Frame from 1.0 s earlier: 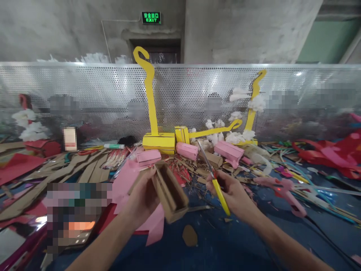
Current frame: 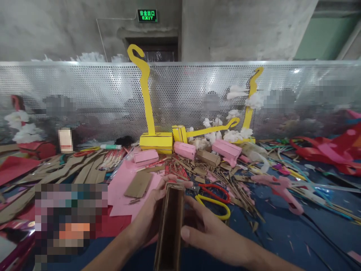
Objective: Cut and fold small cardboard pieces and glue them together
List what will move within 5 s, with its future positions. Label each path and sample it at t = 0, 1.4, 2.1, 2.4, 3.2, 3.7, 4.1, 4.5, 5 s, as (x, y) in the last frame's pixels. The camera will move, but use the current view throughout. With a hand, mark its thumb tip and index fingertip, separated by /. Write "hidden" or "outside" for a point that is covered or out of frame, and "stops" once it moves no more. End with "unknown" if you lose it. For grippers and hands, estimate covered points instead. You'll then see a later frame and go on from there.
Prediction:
brown folded cardboard box: (170, 224) (179, 223) (179, 223) (179, 223) (178, 226) (180, 225) stops
left hand: (170, 188)/(178, 182) (169, 200)/(187, 193) (170, 198)/(185, 190) (170, 199)/(183, 193) (171, 205)/(181, 202) (171, 205)/(180, 205) (172, 206)/(182, 206) (173, 200)/(181, 201) (172, 192)/(177, 195)
right hand: (183, 234)/(171, 205) (183, 242)/(179, 211) (184, 238)/(178, 210) (185, 239)/(178, 209) (187, 242)/(176, 207) (187, 240)/(176, 212) (187, 241)/(177, 212) (186, 234)/(179, 205) (182, 227)/(178, 206)

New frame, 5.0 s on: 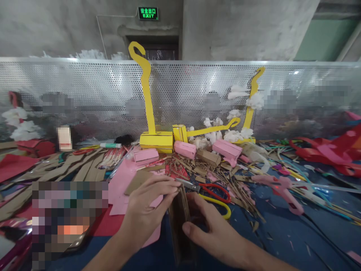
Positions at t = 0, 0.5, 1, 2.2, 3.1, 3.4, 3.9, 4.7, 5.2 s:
brown folded cardboard box: (181, 223) (183, 221) (184, 223) (187, 209) (190, 228) (186, 229) (175, 225) (163, 218) (163, 220)
scissors with red and yellow handles: (204, 193) (204, 193) (204, 193) (204, 193) (204, 193) (204, 193) (204, 193) (208, 177) (200, 190)
left hand: (173, 192)/(179, 194) (172, 194)/(179, 193) (172, 194)/(178, 193) (167, 201)/(175, 187) (174, 190)/(178, 186) (176, 190)/(179, 191) (178, 186)/(177, 189) (168, 179)/(168, 180) (169, 180)/(171, 180)
right hand: (184, 227)/(179, 205) (185, 228)/(183, 197) (186, 231)/(185, 192) (189, 231)/(180, 198) (192, 216)/(178, 196) (193, 217)/(174, 202) (189, 205)/(180, 208) (217, 187)/(216, 183) (204, 197)/(203, 182)

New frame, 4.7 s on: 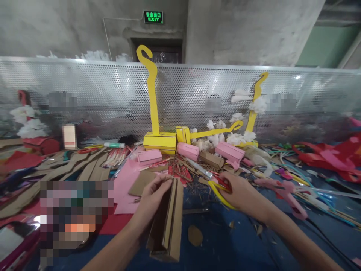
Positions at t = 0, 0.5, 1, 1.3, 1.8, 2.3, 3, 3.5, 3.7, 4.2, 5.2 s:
brown folded cardboard box: (169, 218) (168, 220) (167, 223) (167, 223) (167, 227) (166, 227) (168, 224) (159, 210) (167, 212) (170, 225) (174, 192)
scissors with red and yellow handles: (212, 179) (204, 191) (204, 192) (204, 192) (204, 193) (204, 193) (211, 185) (207, 189) (205, 189) (203, 192) (210, 192)
left hand: (173, 179)/(173, 180) (174, 180)/(176, 180) (176, 183)/(179, 184) (176, 182)/(181, 179) (178, 183)/(182, 182) (179, 184)/(179, 184) (179, 182)/(179, 185) (169, 174)/(173, 182) (164, 172)/(172, 181) (167, 173)/(173, 179) (185, 206)/(177, 182)
right hand: (220, 189)/(220, 185) (208, 198)/(207, 184) (208, 201)/(203, 185) (210, 199)/(204, 185) (207, 202)/(209, 198) (209, 201)/(215, 202) (206, 193)/(221, 192) (203, 195)/(210, 191) (202, 197)/(210, 194) (199, 199)/(202, 192) (203, 199)/(202, 190)

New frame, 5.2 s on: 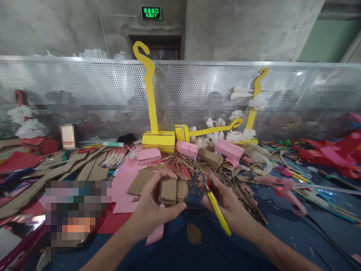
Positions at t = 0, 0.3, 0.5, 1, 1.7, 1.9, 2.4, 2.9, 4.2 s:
brown folded cardboard box: (172, 191) (174, 197) (173, 195) (164, 181) (167, 184) (166, 184) (166, 184) (163, 207) (155, 223)
scissors with red and yellow handles: (209, 190) (207, 192) (206, 192) (196, 205) (195, 206) (195, 206) (195, 206) (206, 188) (202, 196)
left hand: (183, 205)/(175, 181) (182, 203)/(176, 188) (180, 200)/(174, 186) (171, 186)/(161, 171) (173, 189)/(163, 175) (174, 188)/(163, 175) (174, 189)/(163, 175) (159, 169)/(170, 175) (174, 186)/(181, 185)
right hand: (202, 197)/(201, 188) (200, 200)/(200, 191) (200, 203)/(199, 195) (209, 233)/(189, 220) (200, 227)/(191, 222) (198, 227)/(194, 223) (192, 227)/(195, 227) (202, 203)/(206, 188) (205, 206)/(203, 191)

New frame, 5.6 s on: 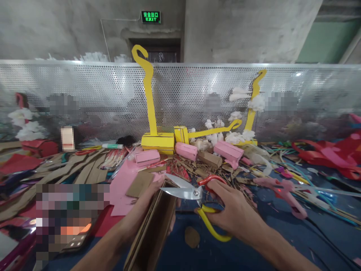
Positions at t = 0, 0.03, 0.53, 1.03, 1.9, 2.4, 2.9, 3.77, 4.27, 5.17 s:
brown folded cardboard box: (153, 227) (153, 227) (152, 228) (151, 228) (152, 229) (152, 229) (151, 229) (169, 204) (171, 195) (164, 185)
scissors with red and yellow handles: (201, 199) (201, 199) (200, 201) (201, 200) (201, 199) (201, 200) (201, 201) (211, 185) (205, 192) (191, 210)
left hand: (165, 175)/(180, 200) (164, 175)/(180, 201) (163, 179)/(179, 207) (168, 184)/(182, 202) (173, 191)/(181, 190) unknown
right hand: (204, 207)/(205, 194) (205, 207)/(205, 194) (203, 208)/(209, 204) (199, 210)/(206, 196) (201, 205)/(206, 195) (201, 207)/(208, 200) (201, 206)/(211, 204) (204, 190)/(212, 188) unknown

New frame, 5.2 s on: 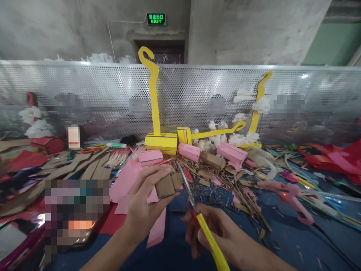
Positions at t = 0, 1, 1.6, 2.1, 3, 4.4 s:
scissors with red and yellow handles: (195, 211) (194, 211) (193, 213) (192, 212) (202, 199) (204, 199)
left hand: (174, 191)/(167, 173) (172, 188)/(165, 171) (171, 187)/(165, 171) stops
right hand: (196, 231)/(189, 226) (194, 231)/(191, 235) (197, 234)/(194, 243) (195, 236)/(192, 237) (196, 212)/(199, 217) (212, 206)/(209, 196)

